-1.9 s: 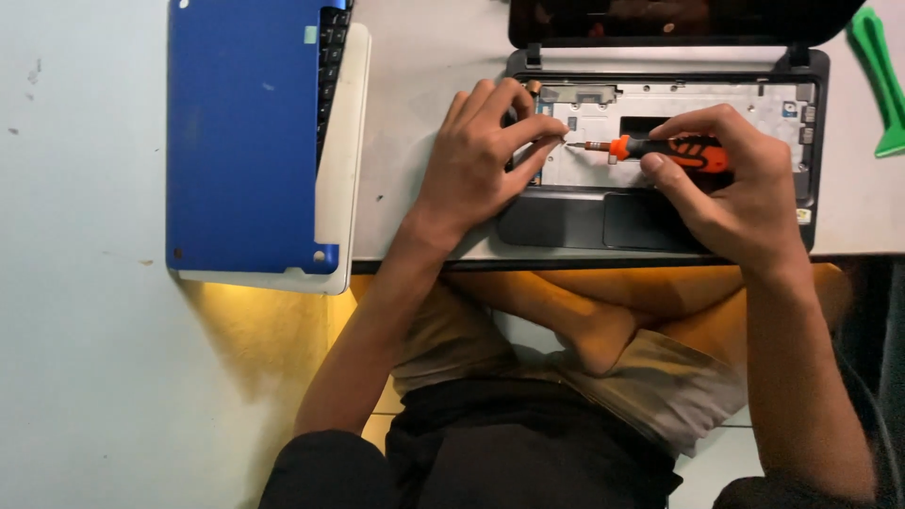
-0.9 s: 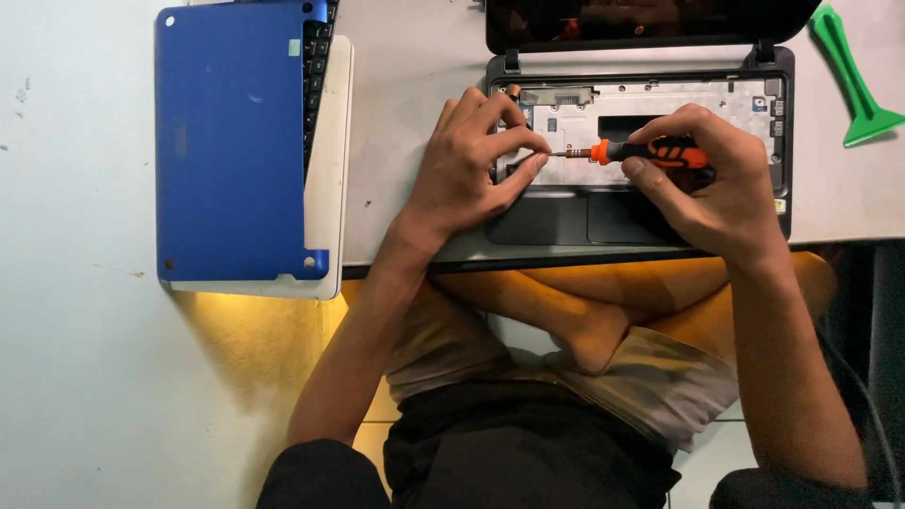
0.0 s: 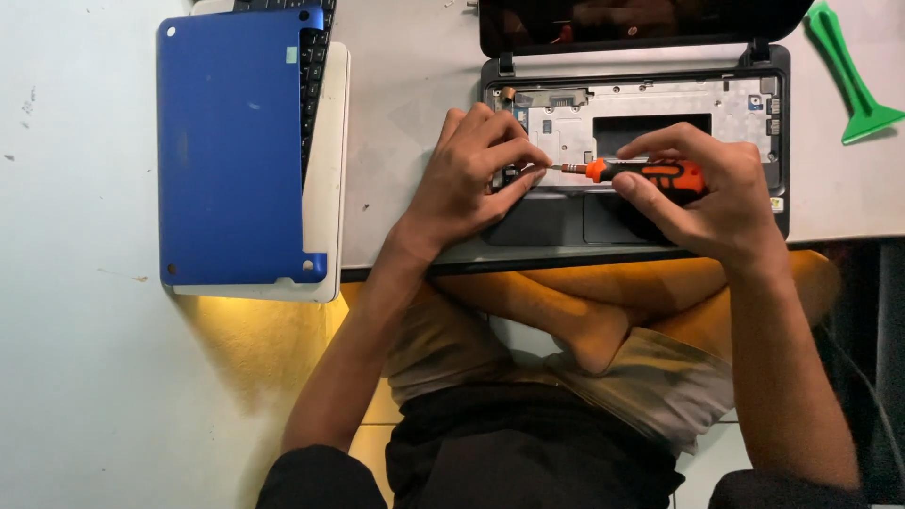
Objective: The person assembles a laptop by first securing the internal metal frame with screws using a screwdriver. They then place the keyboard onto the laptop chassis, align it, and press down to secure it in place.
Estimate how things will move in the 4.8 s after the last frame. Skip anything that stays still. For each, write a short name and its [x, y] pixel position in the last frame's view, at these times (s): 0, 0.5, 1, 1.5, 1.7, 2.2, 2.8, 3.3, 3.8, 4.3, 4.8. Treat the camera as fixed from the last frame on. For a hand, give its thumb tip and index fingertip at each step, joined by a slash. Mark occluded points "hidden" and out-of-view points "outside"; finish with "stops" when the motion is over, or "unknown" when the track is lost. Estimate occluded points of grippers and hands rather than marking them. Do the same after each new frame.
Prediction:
orange and black screwdriver: [635, 173] [681, 154] [625, 85] [563, 116] [555, 120] [534, 125] [520, 135] [488, 142] [504, 122] [487, 111] [489, 111]
small screw: [547, 167] [572, 173] [516, 149] [492, 166] [490, 167] hidden hidden hidden hidden hidden hidden
left hand: [542, 173]/[544, 159] [512, 200]/[500, 145] [512, 196]/[484, 130] [518, 201]/[485, 130] [519, 201]/[483, 130] [517, 198]/[480, 132] [517, 199]/[473, 126] [507, 160]/[476, 139] [506, 161]/[490, 148] [492, 159]/[495, 147] [495, 171]/[493, 155]
right hand: [617, 182]/[624, 155] [689, 142]/[691, 138] [600, 69]/[620, 62] [543, 116]/[551, 106] [531, 122]/[541, 110] [512, 126]/[521, 115] [476, 118]/[568, 105] [426, 98]/[567, 106] [445, 115]/[553, 137] [451, 139]/[498, 89] [464, 119]/[479, 92]

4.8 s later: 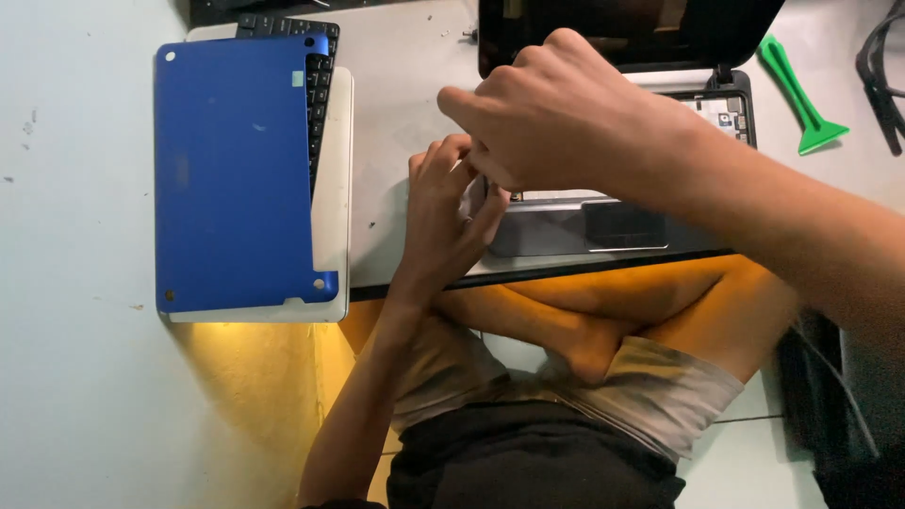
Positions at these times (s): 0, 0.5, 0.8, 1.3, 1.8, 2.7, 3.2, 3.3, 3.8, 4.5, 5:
orange and black screwdriver: [500, 129] [501, 130] [494, 131] [498, 168] [500, 138] [502, 136] [500, 141] [496, 145] [504, 150] [492, 160] [431, 173]
left hand: [503, 186]/[499, 171] [515, 177]/[492, 161] [494, 171]/[497, 165] [525, 190]/[480, 144] [498, 177]/[483, 169] [465, 184]/[483, 141] [473, 192]/[490, 139] [474, 198]/[486, 145] [475, 200]/[483, 145] [476, 276]/[451, 227] [440, 320]/[435, 293]
right hand: [473, 138]/[487, 113] [468, 127]/[542, 118] [478, 145]/[512, 126] [464, 120]/[540, 144] [460, 132]/[572, 147] [491, 139]/[527, 120] [472, 149]/[533, 122] [494, 159]/[512, 123] [487, 156]/[530, 143] [471, 180]/[477, 163] [414, 186]/[420, 171]

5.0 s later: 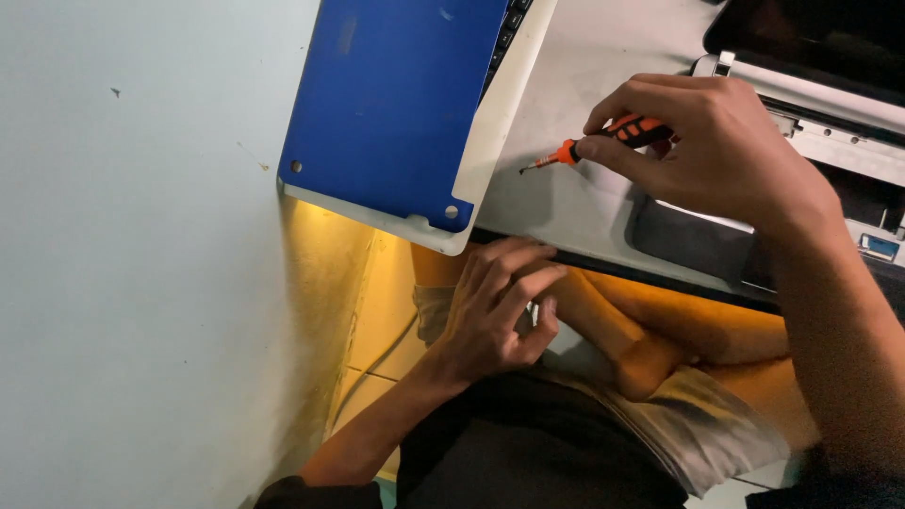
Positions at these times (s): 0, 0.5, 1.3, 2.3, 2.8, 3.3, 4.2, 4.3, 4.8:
orange and black screwdriver: [608, 139] [822, 130] [837, 160] [834, 159] [808, 177] [814, 187] [851, 118] [840, 116] [816, 66]
small screw: [522, 170] [698, 136] [719, 151] [723, 153] [706, 166] [713, 178] hidden hidden hidden
left hand: [552, 296]/[563, 268] [696, 167]/[681, 127] [718, 160]/[722, 148] [725, 162]/[728, 152] [721, 159]/[723, 144] [726, 172]/[735, 136] [726, 182]/[752, 128] [729, 183]/[748, 130] [748, 159]/[760, 91]
right hand: [584, 146]/[595, 132] [808, 124]/[819, 120] [810, 163]/[834, 143] [805, 173]/[837, 142] [780, 187]/[804, 161] [809, 191]/[812, 175] [833, 121]/[845, 108] [823, 117]/[844, 106] [808, 44]/[855, 69]

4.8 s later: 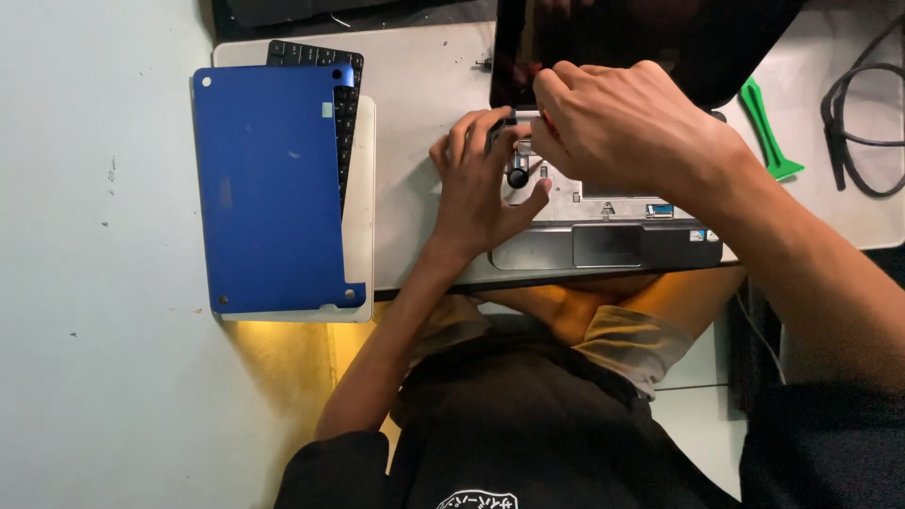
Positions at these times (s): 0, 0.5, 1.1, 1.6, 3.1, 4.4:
orange and black screwdriver: [546, 124] [564, 117] hidden hidden [556, 137] [749, 161]
left hand: [545, 182]/[531, 138] [561, 152]/[558, 134] [543, 156]/[550, 139] [543, 147]/[555, 144] [510, 155]/[545, 128] [553, 204]/[555, 204]
right hand: [533, 114]/[570, 119] [538, 112]/[593, 116] [533, 135]/[559, 115] [540, 140]/[563, 122] [555, 146]/[571, 131] [736, 169]/[750, 160]

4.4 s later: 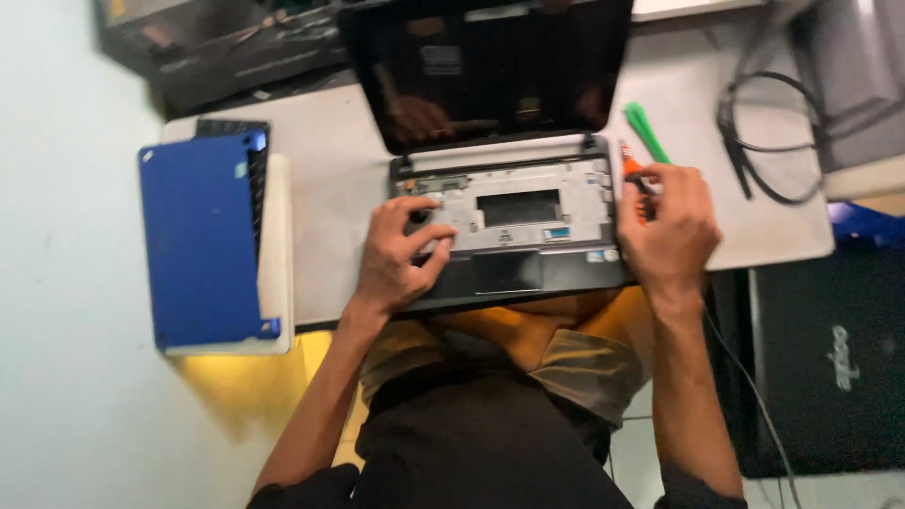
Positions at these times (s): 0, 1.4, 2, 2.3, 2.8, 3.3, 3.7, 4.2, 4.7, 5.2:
orange and black screwdriver: [635, 181] hidden [623, 196] stops
black laptop keyboard: [257, 181] [351, 185] [509, 191] [508, 215] [502, 200] [500, 205] [495, 220] [514, 203] [513, 198] [518, 172]
left hand: [447, 236]/[449, 236] [240, 312]/[208, 296] [327, 289]/[297, 265] [439, 225]/[467, 214] [439, 210]/[448, 213] [461, 232]/[446, 216] [453, 238]/[438, 221] [459, 236]/[439, 222] [446, 221]/[460, 218] [432, 205]/[456, 182]
right hand: [632, 189]/[642, 179] [403, 88]/[396, 83] [483, 74]/[497, 77] [380, 150]/[400, 155] [570, 220]/[571, 159] [584, 224]/[594, 193] [595, 221]/[633, 223] [567, 215]/[563, 222] [570, 228]/[573, 236] [565, 225]/[576, 223]

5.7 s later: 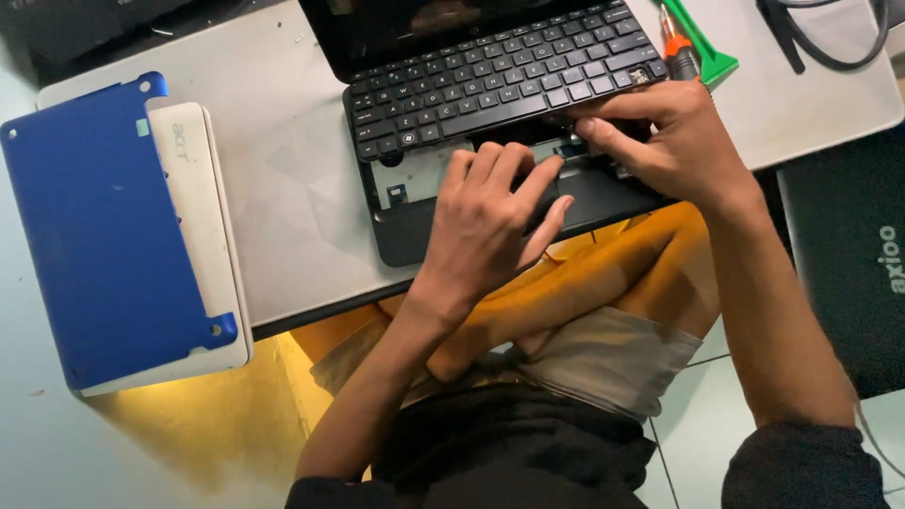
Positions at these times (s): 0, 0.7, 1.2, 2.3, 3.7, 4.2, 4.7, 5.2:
left hand: [566, 193]/[550, 163] [573, 187]/[552, 154] [574, 187]/[562, 154] [564, 191]/[553, 146] [565, 192]/[555, 143] [567, 192]/[556, 142] [565, 190]/[548, 139] [562, 188]/[549, 151]
right hand: [580, 128]/[573, 118] [574, 129]/[565, 104] [577, 117]/[560, 105] [570, 134]/[560, 115] [574, 144]/[562, 121] [585, 149]/[570, 115] [585, 148]/[571, 115] [586, 144]/[578, 115]

